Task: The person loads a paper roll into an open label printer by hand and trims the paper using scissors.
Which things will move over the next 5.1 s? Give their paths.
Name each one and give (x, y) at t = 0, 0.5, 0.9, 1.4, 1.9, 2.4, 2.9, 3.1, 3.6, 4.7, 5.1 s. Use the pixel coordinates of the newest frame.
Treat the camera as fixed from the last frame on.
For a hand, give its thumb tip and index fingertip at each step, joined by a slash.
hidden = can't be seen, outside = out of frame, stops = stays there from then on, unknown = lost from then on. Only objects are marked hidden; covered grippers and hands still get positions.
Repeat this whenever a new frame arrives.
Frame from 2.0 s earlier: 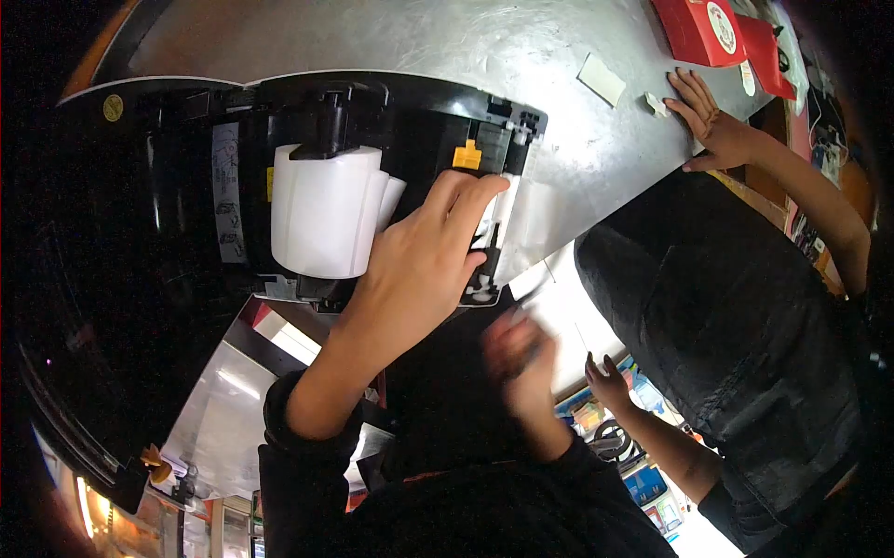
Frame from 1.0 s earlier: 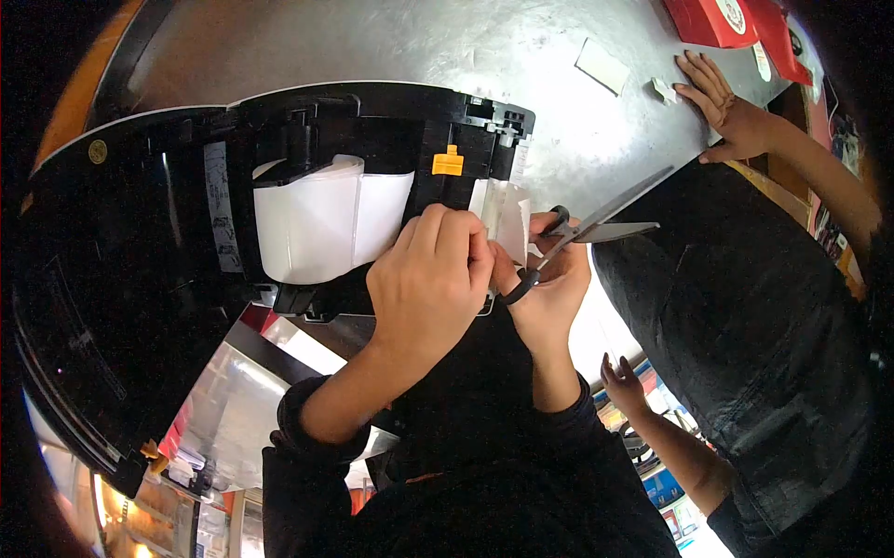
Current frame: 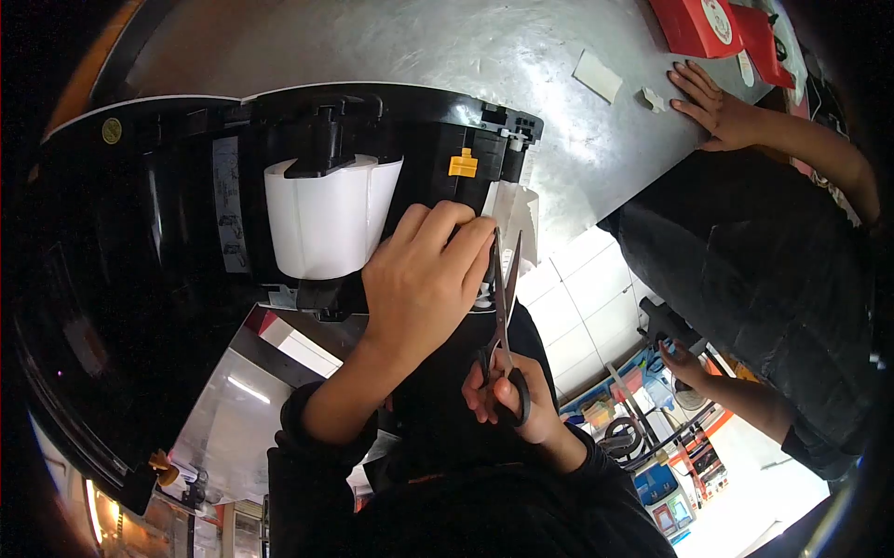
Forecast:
black-handled scissors: (501, 324) (489, 325) (640, 258) (506, 327) (495, 327) (594, 292) (553, 244) (570, 239) (523, 229) (504, 331) (501, 328)
torn piece of white label paper: (514, 218) (510, 217) (513, 228) (511, 225) (513, 226) (516, 238) (510, 235) (520, 236) (511, 246) (517, 234) (516, 234)
left hand: (479, 235)/(485, 227) (479, 232)/(475, 229) (478, 243)/(479, 237) (482, 243)/(480, 233) (485, 242)/(485, 234) (489, 253)/(486, 239) (486, 253)/(484, 241) (484, 249)/(481, 241) (475, 252)/(483, 233) (488, 249)/(485, 246) (485, 250)/(484, 245)
right hand: (496, 383)/(477, 388) (470, 381)/(458, 384) (582, 300)/(558, 315) (493, 393)/(482, 386) (464, 382)/(470, 385) (511, 289)/(549, 275) (502, 256)/(526, 253) (510, 249)/(532, 252) (501, 259)/(538, 241) (480, 390)/(480, 392) (481, 386)/(478, 395)

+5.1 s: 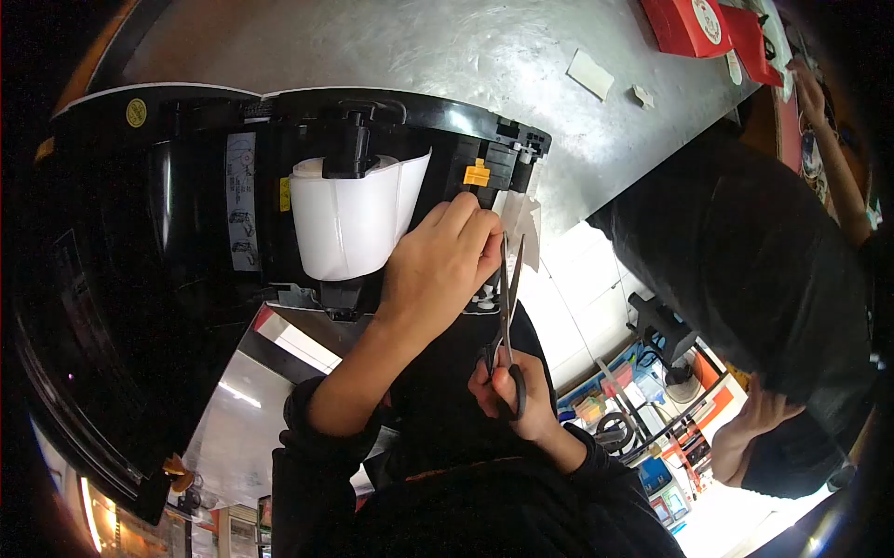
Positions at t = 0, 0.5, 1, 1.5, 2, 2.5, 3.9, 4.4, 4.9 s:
black-handled scissors: (504, 315) (542, 337) (507, 327) (510, 321) (512, 329) (614, 294) (593, 226) (626, 170) (586, 107)
left hand: (488, 239)/(488, 234) (490, 248)/(489, 239) (490, 249)/(486, 247) (488, 242)/(486, 240) (491, 248)/(487, 244) (490, 249)/(489, 246) (511, 255)/(507, 247) (510, 253)/(504, 250) (514, 241)/(507, 252)
right hand: (488, 372)/(483, 383) (513, 402)/(510, 380) (499, 387)/(479, 390) (518, 328)/(498, 346) (515, 385)/(497, 397) (556, 324)/(562, 316) (525, 243)/(536, 236) (534, 209)/(566, 172) (520, 191)/(532, 130)

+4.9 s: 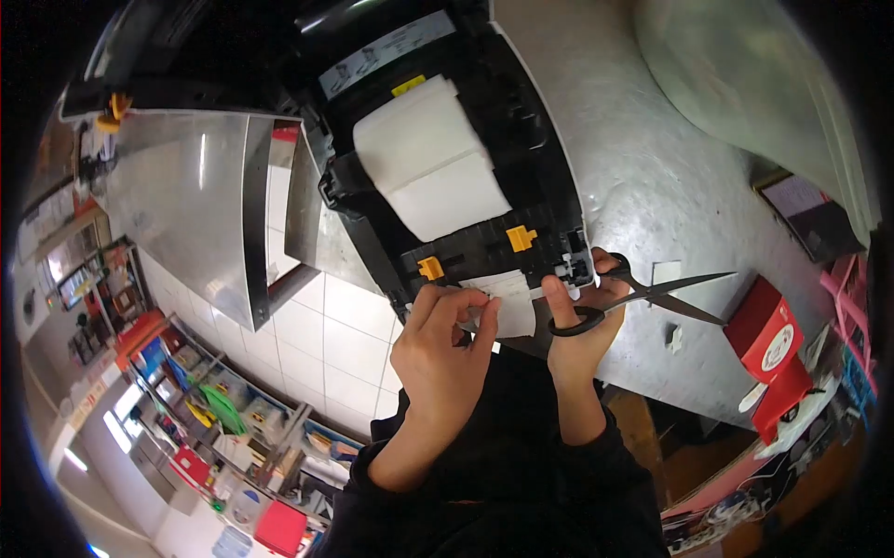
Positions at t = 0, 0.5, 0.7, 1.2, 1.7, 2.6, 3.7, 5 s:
black-handled scissors: (645, 293) (642, 287) (650, 309) (543, 340) (555, 341) (426, 357) (410, 362) (427, 354)
left hand: (491, 306)/(478, 306) (471, 312)/(467, 302) (461, 298)/(468, 280) (476, 301)/(483, 293) (481, 287)/(484, 283) (480, 290)/(491, 288) unknown
right hand: (537, 284)/(596, 262) (540, 283)/(594, 258) (539, 303)/(598, 279) (456, 316)/(528, 303) (488, 302)/(525, 315) (384, 399)/(361, 380) (372, 401)/(349, 381) (380, 382)/(359, 380)

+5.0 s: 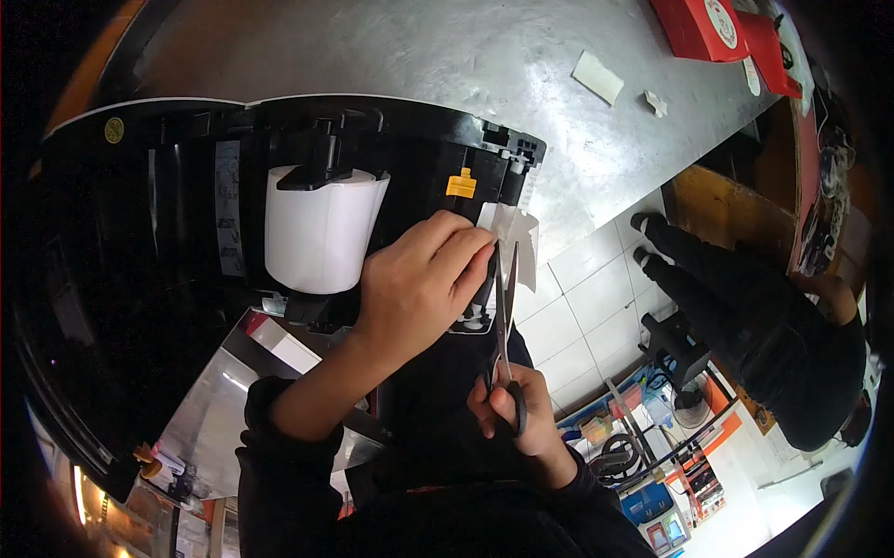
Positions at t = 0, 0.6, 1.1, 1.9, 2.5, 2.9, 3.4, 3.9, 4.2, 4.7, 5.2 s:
black-handled scissors: (503, 335) (656, 301) (585, 281) (576, 261) (560, 243) (581, 332) (489, 352) (486, 345) (584, 312) (496, 348) (603, 332)
torn piece of white label paper: (513, 239) (513, 265) (508, 264) (518, 258) (514, 256) (513, 263) (511, 260) (511, 253) (513, 258) (513, 262) (509, 276)
left hand: (482, 249)/(482, 237) (477, 271)/(484, 261) (480, 273)/(488, 259) (481, 263)/(475, 256) (482, 263)/(481, 252) (481, 265)/(478, 254) (479, 268)/(481, 250) (477, 262)/(480, 251) (477, 260)/(479, 250) (480, 267)/(479, 259) (481, 276)/(478, 264)
right hand: (492, 394)/(483, 404) (631, 345)/(585, 345) (490, 293)/(536, 270) (496, 286)/(518, 271) (487, 269)/(521, 250) (526, 390)/(512, 359) (490, 412)/(452, 411) (467, 399)/(454, 404) (535, 354)/(526, 367) (476, 405)/(471, 413) (571, 372)/(549, 369)

